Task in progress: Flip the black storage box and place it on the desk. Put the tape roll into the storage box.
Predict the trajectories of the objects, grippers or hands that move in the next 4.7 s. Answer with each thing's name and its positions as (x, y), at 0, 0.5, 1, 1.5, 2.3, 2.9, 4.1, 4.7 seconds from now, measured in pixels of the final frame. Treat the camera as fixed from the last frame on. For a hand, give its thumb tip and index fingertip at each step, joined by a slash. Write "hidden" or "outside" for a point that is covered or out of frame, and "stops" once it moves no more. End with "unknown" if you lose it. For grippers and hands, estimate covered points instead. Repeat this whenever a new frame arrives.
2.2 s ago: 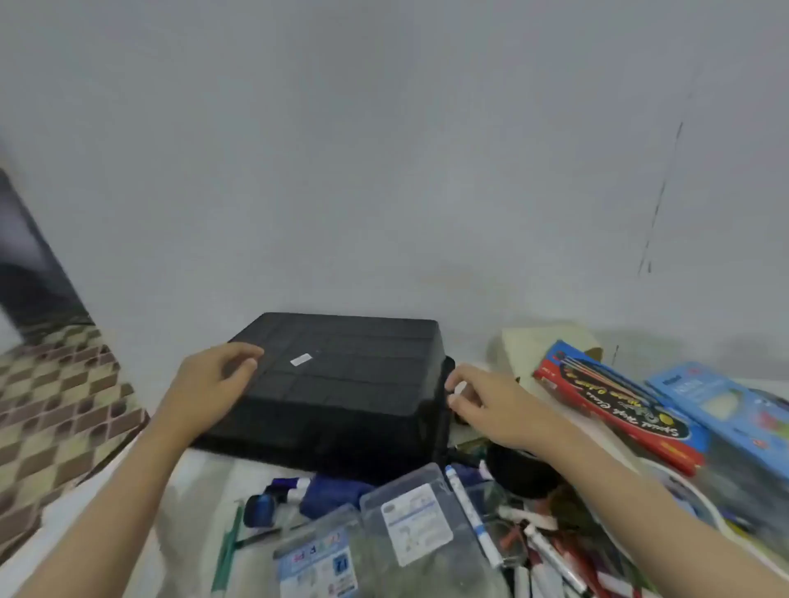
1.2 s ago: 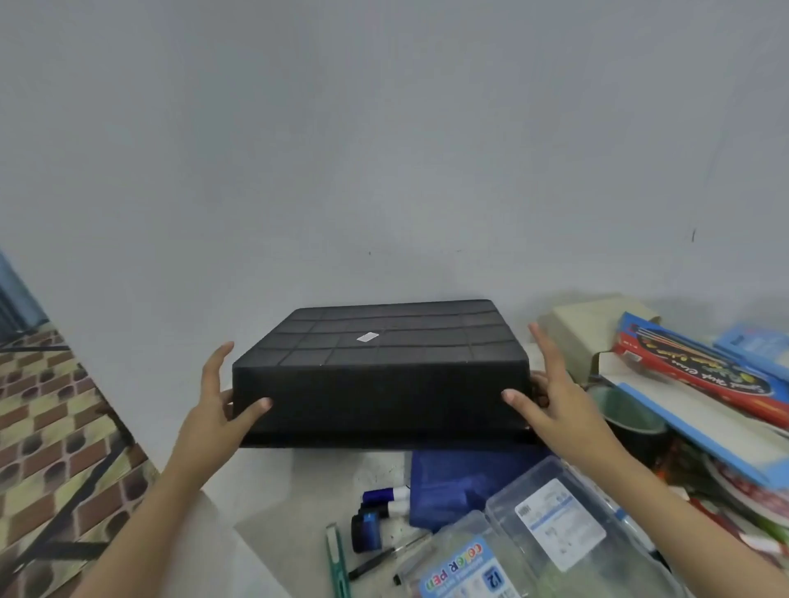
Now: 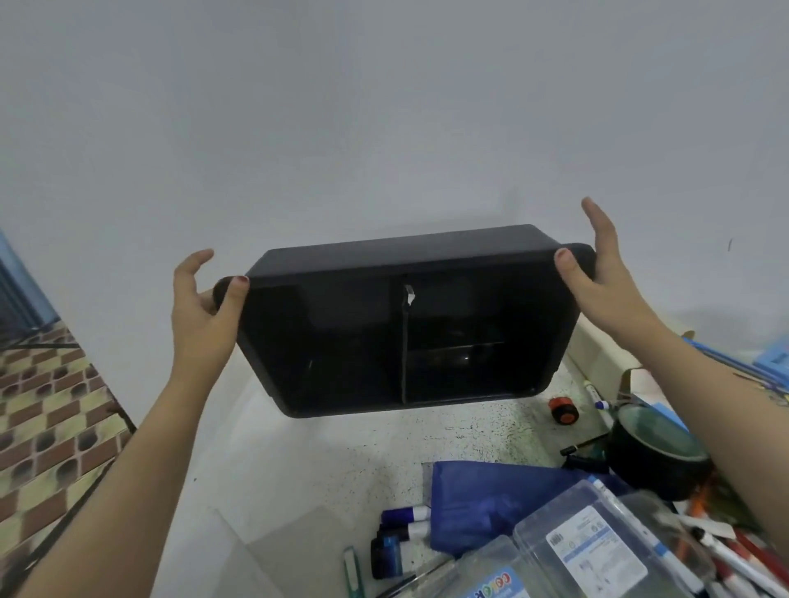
black storage box: (404, 323) (401, 321) (398, 360) (405, 397) (405, 396) (408, 386) stops
black tape roll: (657, 450) (657, 450) (657, 450) (657, 450) (657, 450) (657, 450) (594, 354) (352, 346)
white tape roll with red print: outside outside outside outside outside outside outside (440, 336)
left hand: (241, 276)/(213, 248) (269, 338)/(244, 288) (250, 346)/(248, 315) (276, 378)/(277, 355) (281, 371)/(290, 352) (635, 455)/(655, 432) (605, 393)/(612, 370) (356, 382)/(359, 366)
right hand: (557, 246)/(583, 197) (544, 327)/(569, 271) (551, 330)/(547, 288) (546, 358)/(541, 334) (540, 362)/(541, 337) outside outside (453, 375)/(459, 357)

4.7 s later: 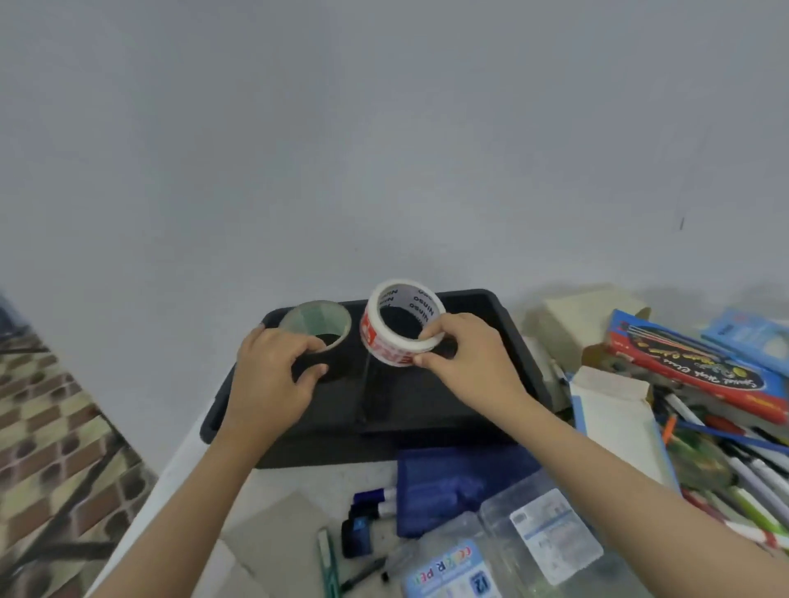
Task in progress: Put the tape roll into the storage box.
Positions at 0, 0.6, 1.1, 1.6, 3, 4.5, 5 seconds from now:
black tape roll: (317, 335) (240, 346) (231, 339) (236, 340) (357, 334) (355, 348) (352, 349)
white tape roll with red print: (402, 322) (315, 330) (296, 335) (306, 359) stops
left hand: (320, 370)/(322, 354) (252, 381)/(248, 368) (245, 376)/(241, 361) (247, 374)/(245, 362) (352, 351)/(358, 338) (326, 366)/(346, 341) (498, 333)/(522, 316)
right hand: (413, 358)/(418, 340) (329, 334)/(329, 331) (305, 345)/(308, 338) (316, 358)/(312, 349) (377, 340)/(383, 330) (369, 345)/(388, 311) (612, 356)/(597, 357)

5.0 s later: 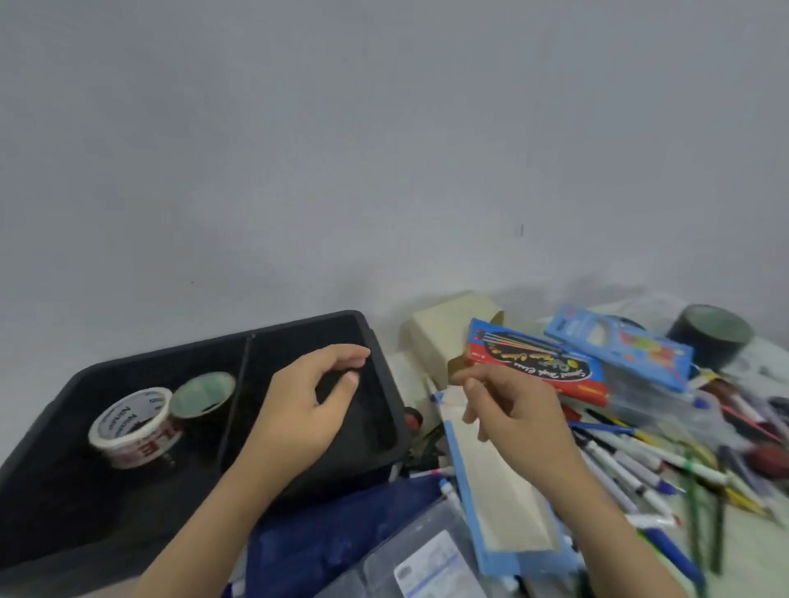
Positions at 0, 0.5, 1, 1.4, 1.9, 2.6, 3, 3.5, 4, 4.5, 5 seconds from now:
black tape roll: (709, 337) (709, 337) (727, 326) (752, 316) (776, 273) (434, 343) (237, 388) (171, 431) (184, 467) (188, 465) (180, 468)
white tape roll with red print: hidden (665, 316) (678, 320) (688, 323) (710, 268) (324, 357) (97, 477) (111, 489) (108, 492) (109, 492) (115, 490)
left hand: (352, 373)/(373, 351) (624, 329)/(638, 321) (677, 324)/(647, 321) (660, 320)/(665, 329) (661, 263)/(678, 265) (301, 374)/(309, 350) (92, 506)/(107, 493) (93, 516)/(104, 514) (108, 514)/(120, 510) (110, 513)/(117, 507) (116, 510)/(126, 496)
right hand: (465, 380)/(450, 385) (763, 351)/(749, 337) (748, 343)/(749, 337) (775, 336)/(782, 329) outside (463, 362)/(472, 354) (262, 418)/(273, 402) (189, 440)/(192, 433) (193, 481)/(217, 441) (200, 468)/(216, 433) (186, 460)/(206, 447)

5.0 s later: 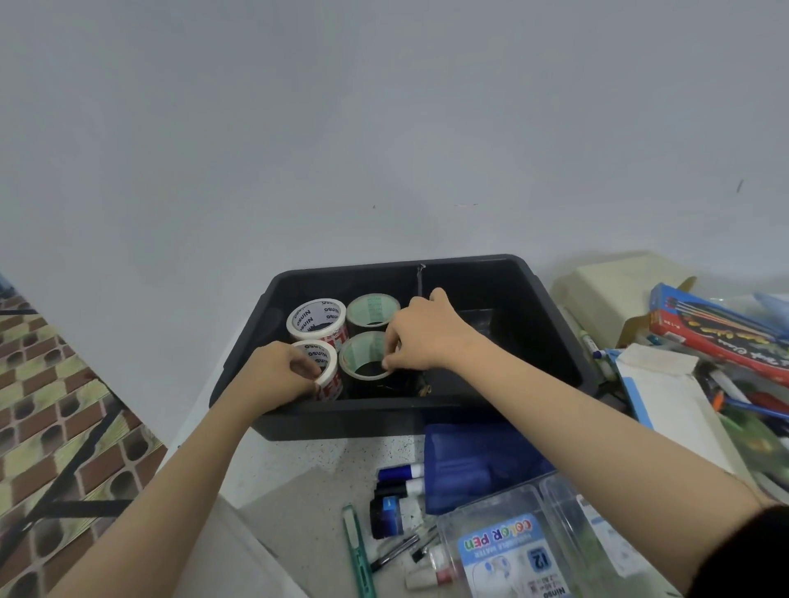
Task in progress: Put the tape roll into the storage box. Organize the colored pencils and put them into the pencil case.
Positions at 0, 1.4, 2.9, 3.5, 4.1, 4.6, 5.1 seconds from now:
blue mesh pencil pouch: (483, 461) (525, 439) (556, 365) (641, 356) (724, 443) (714, 435) (728, 442)
left hand: (316, 384)/(322, 376) (447, 469)/(487, 474) (514, 381)/(500, 335) (539, 344)/(586, 319) (694, 481)/(738, 454) (719, 517)/(760, 509) outside
right hand: (374, 357)/(385, 351) (602, 432)/(579, 406) (638, 399)/(625, 356) (760, 371)/(711, 330) outside outside outside

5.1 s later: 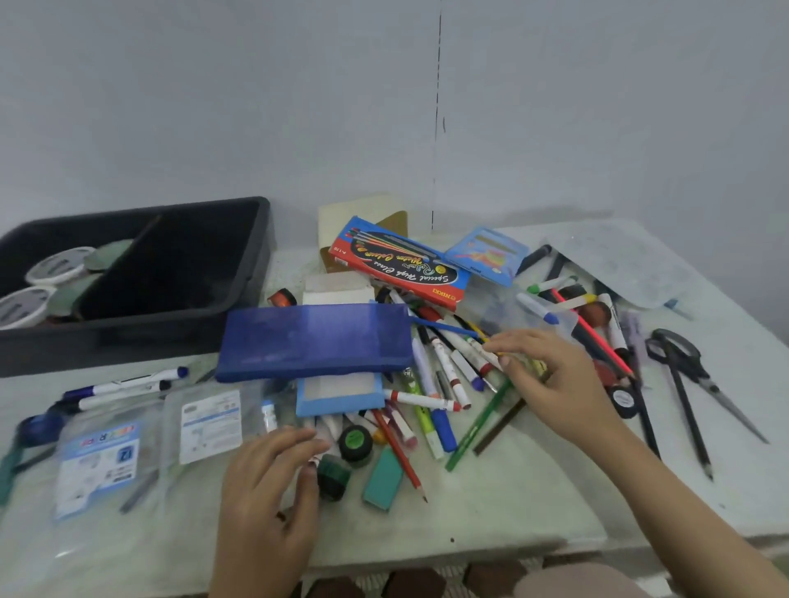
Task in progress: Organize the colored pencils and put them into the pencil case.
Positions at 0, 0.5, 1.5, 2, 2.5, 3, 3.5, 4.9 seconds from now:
blue mesh pencil pouch: (316, 340) (316, 340) (266, 354) (245, 360) (248, 354) (365, 335) stops
white cardboard tray with blue edges: (339, 376) (339, 376) (339, 376) (339, 376) (339, 376) (339, 376) (339, 376) (305, 237)
left hand: (310, 456)/(324, 442) (320, 433)/(332, 417) (395, 381)/(386, 328) (378, 373)/(363, 344) (347, 373)/(353, 349) (339, 371)/(349, 349) (337, 372)/(344, 345) (305, 172)/(303, 145)
right hand: (501, 358)/(482, 348) (510, 398)/(484, 392) (485, 370)/(472, 341) (495, 371)/(486, 352) (477, 366)/(464, 354) (472, 331)/(464, 324) (452, 291)/(451, 273) (449, 229)/(447, 199)

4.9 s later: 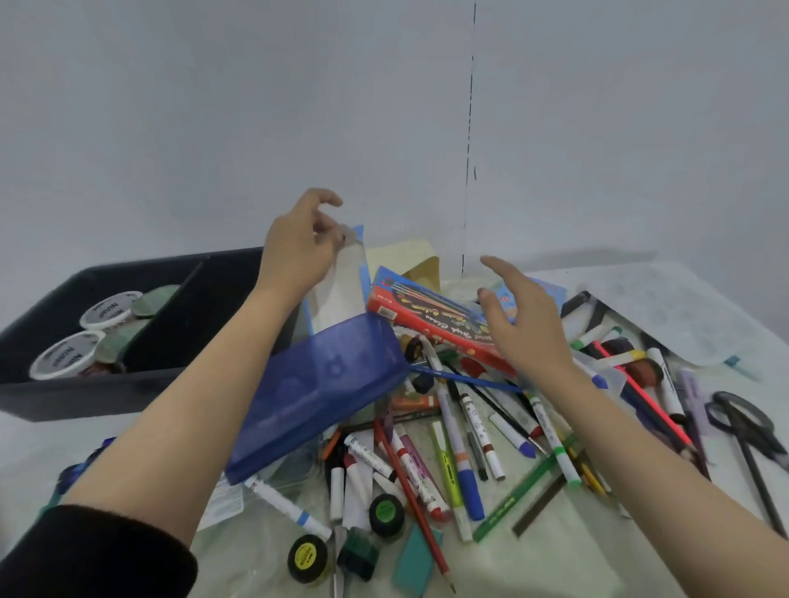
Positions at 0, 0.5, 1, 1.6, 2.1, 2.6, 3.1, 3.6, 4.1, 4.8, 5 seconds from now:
white cardboard tray with blue edges: (338, 290) (411, 234) (492, 303) (584, 508) outside outside (579, 584) (609, 590) outside stops
red and blue colored pencil box: (441, 321) (514, 383) stops
brown colored pencil: (542, 501) (542, 501) (542, 501) (542, 501) (542, 501) (542, 501) (542, 501) (586, 470) (731, 495) (764, 522) (745, 527)
green colored pencil: (518, 493) (518, 493) (518, 493) (518, 493) (518, 493) (518, 493) (518, 493) (518, 493) (518, 493) (562, 471) (577, 467)
left hand: (339, 230)/(339, 205) (423, 174)/(438, 131) (451, 378)/(458, 311) (526, 594)/(538, 487) outside/(589, 580) outside/(545, 554) (530, 513)/(512, 478) outside/(585, 522) (603, 553)/(580, 482) (530, 492)/(518, 479) (546, 477)/(536, 480)
right hand: (484, 286)/(481, 255) (425, 220)/(410, 196) (536, 306)/(554, 257) (670, 479)/(665, 447) (728, 588)/(716, 554) (714, 590)/(679, 531) (663, 445)/(638, 437) (616, 453)/(607, 447) (754, 421)/(744, 425) (739, 457)/(719, 458) (716, 467)/(708, 467)

